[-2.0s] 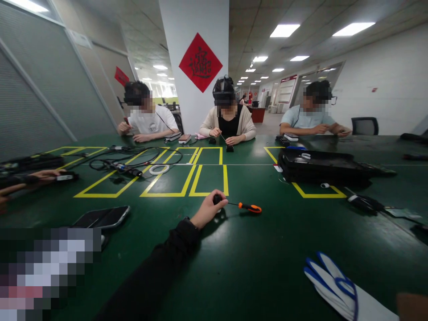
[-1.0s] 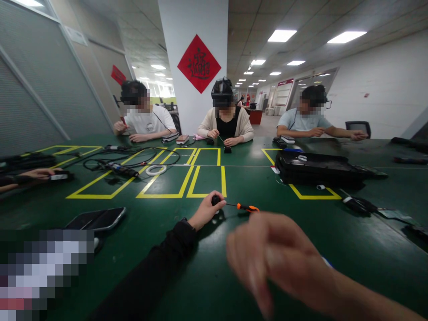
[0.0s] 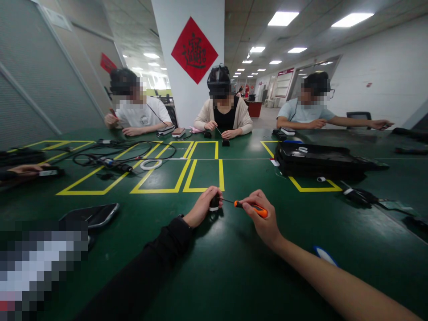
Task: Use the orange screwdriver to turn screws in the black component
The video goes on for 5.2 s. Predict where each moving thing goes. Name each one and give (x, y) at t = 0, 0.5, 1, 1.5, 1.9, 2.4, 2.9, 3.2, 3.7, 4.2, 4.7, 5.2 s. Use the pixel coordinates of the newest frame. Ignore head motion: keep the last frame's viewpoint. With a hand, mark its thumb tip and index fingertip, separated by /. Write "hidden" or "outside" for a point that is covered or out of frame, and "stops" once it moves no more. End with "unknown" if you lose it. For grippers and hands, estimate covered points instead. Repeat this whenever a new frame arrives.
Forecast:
orange and black screwdriver: (241, 205) (239, 220) (241, 219) (242, 216) (243, 215) (243, 218) (241, 218) (243, 218) (245, 220) (243, 219) (243, 221) (244, 215)
right hand: (246, 204)/(244, 206) (236, 225)/(232, 218) (237, 223)/(233, 215) (239, 218)/(237, 212) (241, 217)/(240, 215) (239, 219)/(232, 216) (238, 222)/(234, 221) (238, 220)/(235, 213) (240, 220)/(236, 216) (238, 219)/(233, 215) (236, 224)/(231, 219) (240, 218)/(234, 211)

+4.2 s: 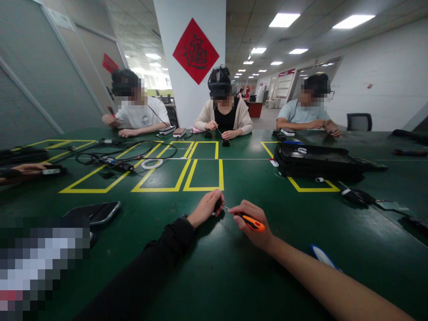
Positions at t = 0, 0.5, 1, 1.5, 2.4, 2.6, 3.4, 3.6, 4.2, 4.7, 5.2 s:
orange and black screwdriver: (241, 217) (241, 219) (242, 213) (240, 216) (240, 214) (241, 215) (242, 213) (242, 213) (239, 204) stops
small black component: (218, 205) (218, 206) (217, 204) (217, 204) (217, 205) (217, 205) (217, 205) (217, 205) (212, 196) stops
left hand: (221, 191)/(225, 201) (221, 191)/(225, 201) (220, 190)/(224, 200) (220, 190)/(223, 200) (220, 190)/(224, 199) (220, 190)/(223, 199) (220, 190)/(223, 200) (220, 190)/(223, 200) (220, 191)/(219, 191) (222, 195)/(218, 196) (225, 199)/(222, 193)
right hand: (236, 217)/(231, 214) (234, 222)/(229, 217) (238, 216)/(233, 209) (236, 221)/(231, 214) (237, 218)/(232, 213) (238, 216)/(237, 214) (241, 212)/(237, 209) (240, 212)/(237, 209) (241, 208)/(234, 203) (238, 209)/(234, 205) (240, 205)/(236, 203)

